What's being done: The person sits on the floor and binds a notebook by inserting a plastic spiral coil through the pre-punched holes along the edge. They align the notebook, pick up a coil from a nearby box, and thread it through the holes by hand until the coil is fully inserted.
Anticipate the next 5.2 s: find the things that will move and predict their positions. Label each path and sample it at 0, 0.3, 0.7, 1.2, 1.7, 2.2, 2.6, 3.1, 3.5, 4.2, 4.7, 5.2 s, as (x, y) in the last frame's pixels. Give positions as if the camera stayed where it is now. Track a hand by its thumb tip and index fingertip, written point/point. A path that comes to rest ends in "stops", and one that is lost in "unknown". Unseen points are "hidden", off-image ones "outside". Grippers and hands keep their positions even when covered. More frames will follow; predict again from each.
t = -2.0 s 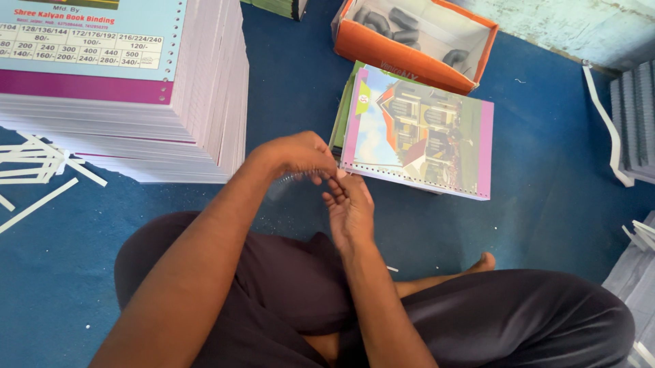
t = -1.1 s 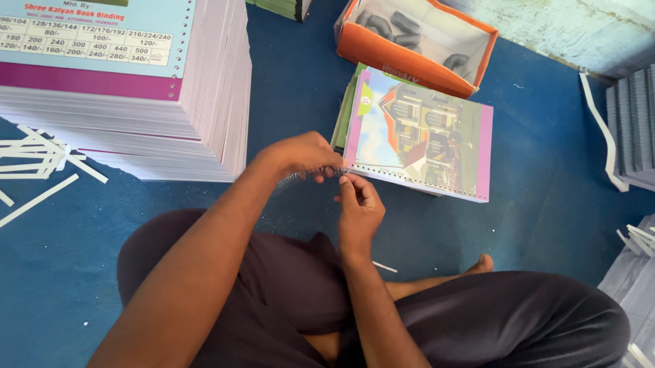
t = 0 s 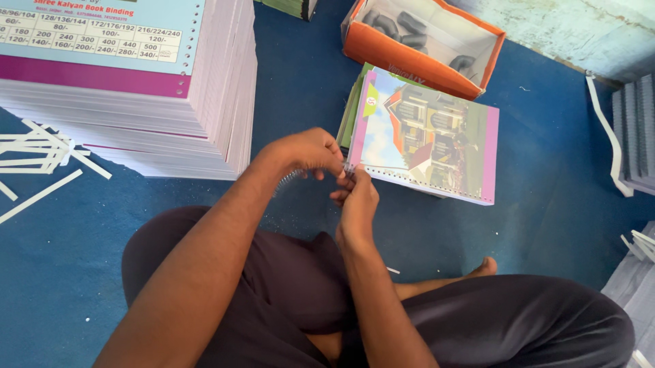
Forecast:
left hand: (345, 174)/(338, 170) (349, 161)/(340, 174) (343, 174)/(338, 162) (344, 177)/(337, 172) (346, 176)/(336, 167) (348, 168)/(343, 175) (359, 165)/(347, 172) (357, 164)/(347, 172) (348, 169)/(342, 172) (347, 172)/(341, 172) (344, 178)/(341, 161) (349, 155)/(342, 170)
right hand: (363, 166)/(342, 173) (365, 165)/(338, 173) (359, 166)/(344, 168) (362, 162)/(342, 175) (359, 165)/(353, 169) (353, 174)/(347, 177) (362, 179)/(362, 180) (361, 173)/(356, 175) (368, 166)/(350, 168) (375, 160)/(346, 175) (366, 166)/(349, 169) (359, 171)/(359, 163)

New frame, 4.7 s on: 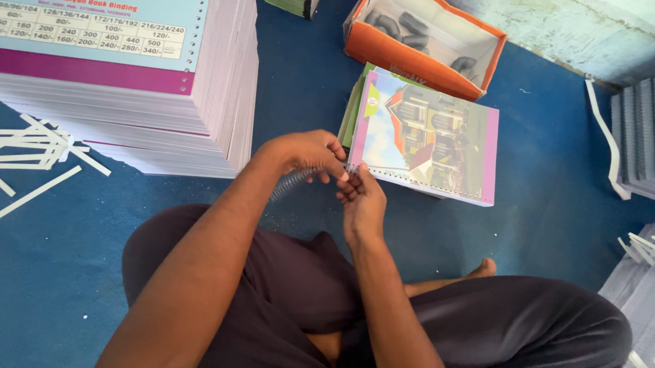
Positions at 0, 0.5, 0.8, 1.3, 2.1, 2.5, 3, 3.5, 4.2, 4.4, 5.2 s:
clear plastic spiral coil: (305, 175) (313, 172) (308, 173) (316, 172) (317, 174) (318, 173) (320, 171) (315, 169) (316, 165) stops
left hand: (345, 177)/(342, 161) (350, 155)/(343, 169) (344, 178)/(342, 162) (348, 163)/(341, 173) (353, 163)/(346, 171) (352, 159)/(345, 170) (354, 158)/(347, 168) (348, 153)/(340, 166) (347, 155)/(337, 166) (350, 150)/(337, 164) (351, 158)/(342, 166)
right hand: (367, 165)/(350, 168) (360, 170)/(360, 162) (363, 163)/(356, 168) (361, 168)/(355, 177) (362, 174)/(360, 174) (370, 166)/(362, 171) (370, 161)/(353, 167) (373, 159)/(352, 170) (369, 163)/(353, 164) (367, 164)/(365, 161) (364, 164)/(351, 165)

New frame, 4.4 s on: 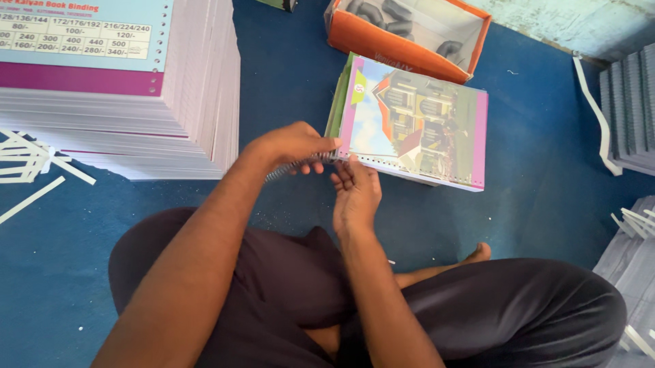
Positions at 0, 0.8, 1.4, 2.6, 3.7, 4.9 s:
left hand: (338, 144)/(326, 159) (339, 151)/(331, 160) (338, 137)/(329, 157) (347, 156)/(334, 164) (348, 149)/(335, 160) (341, 161)/(329, 151)
right hand: (356, 157)/(354, 154) (353, 157)/(340, 159) (353, 163)/(352, 166) (360, 164)/(356, 164) (366, 153)/(343, 164) (356, 150)/(352, 154)

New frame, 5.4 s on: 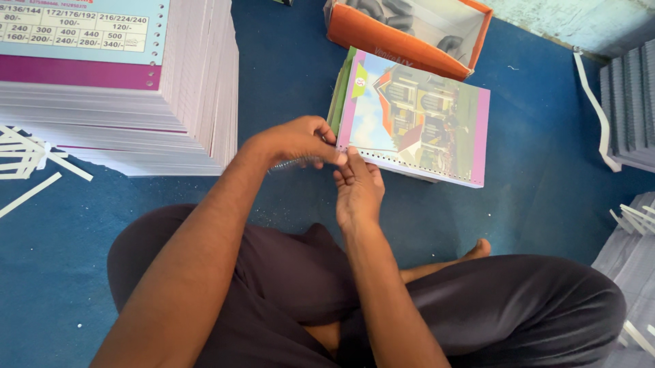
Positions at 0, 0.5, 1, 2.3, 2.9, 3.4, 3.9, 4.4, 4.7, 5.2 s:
clear plastic spiral coil: (307, 160) (311, 160) (327, 156) (315, 163) (311, 164) (316, 162) stops
left hand: (341, 158)/(332, 144) (342, 155)/(332, 147) (340, 137)/(329, 143) (344, 156)/(332, 138) (344, 157)/(333, 141) (339, 165)/(332, 145) (336, 165)/(330, 140) (346, 152)/(330, 147) (339, 159)/(331, 142) (338, 163)/(333, 142)
right hand: (357, 148)/(358, 151) (358, 147)/(360, 152) (359, 169)/(360, 164) (373, 147)/(349, 161) (358, 146)/(351, 154) (369, 154)/(352, 152) (370, 152)/(351, 153) (358, 152)/(357, 150) (364, 145)/(350, 148) (359, 144)/(350, 152)

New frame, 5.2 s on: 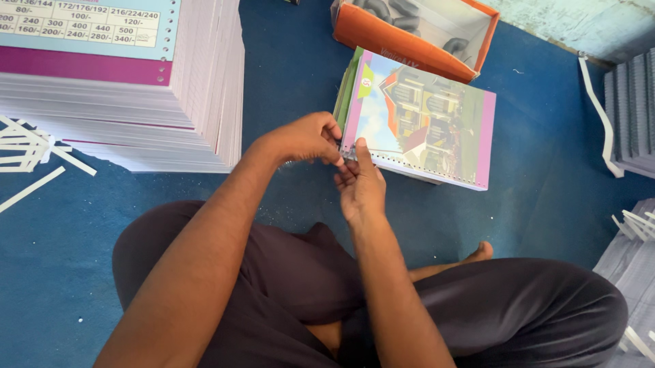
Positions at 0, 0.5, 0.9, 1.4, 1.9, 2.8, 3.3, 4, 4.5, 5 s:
left hand: (343, 161)/(338, 140) (345, 164)/(341, 138) (346, 147)/(337, 141) (346, 156)/(337, 140) (346, 155)/(338, 140) (341, 159)/(339, 132) (342, 146)/(337, 136) (348, 150)/(336, 139) (343, 146)/(337, 150) (342, 143)/(335, 149)
right hand: (364, 142)/(354, 151) (363, 146)/(354, 153) (374, 163)/(369, 162) (375, 162)/(371, 158) (381, 161)/(375, 159) (385, 156)/(358, 156) (382, 152)/(364, 154) (368, 151)/(364, 149) (360, 149)/(358, 145) (362, 150)/(356, 145)

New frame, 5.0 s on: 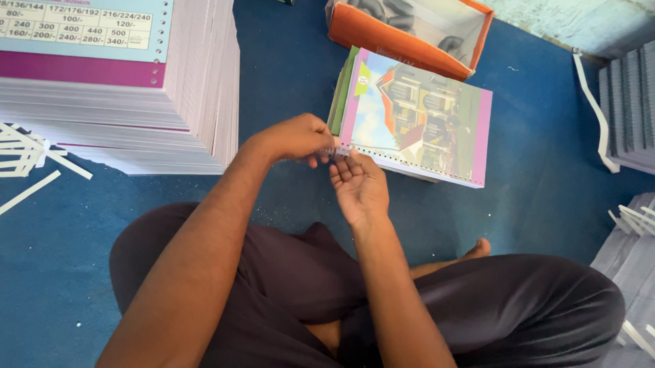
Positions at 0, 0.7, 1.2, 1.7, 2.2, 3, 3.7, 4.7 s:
clear plastic spiral coil: (325, 152) (330, 155) (336, 156) (341, 156) (343, 154) (337, 155) (332, 152) (323, 149)
left hand: (337, 144)/(330, 150) (343, 153)/(330, 153) (341, 138)/(324, 159) (344, 143)/(325, 155) (347, 155)/(330, 154) (332, 163)/(324, 149) (341, 161)/(330, 153) (342, 136)/(328, 153)
right hand: (357, 150)/(351, 145) (361, 148)/(355, 148) (370, 163)/(366, 160) (375, 164)/(374, 163) (383, 157)/(372, 152) (380, 151)/(361, 159) (366, 147)/(363, 144) (364, 146)/(357, 145)

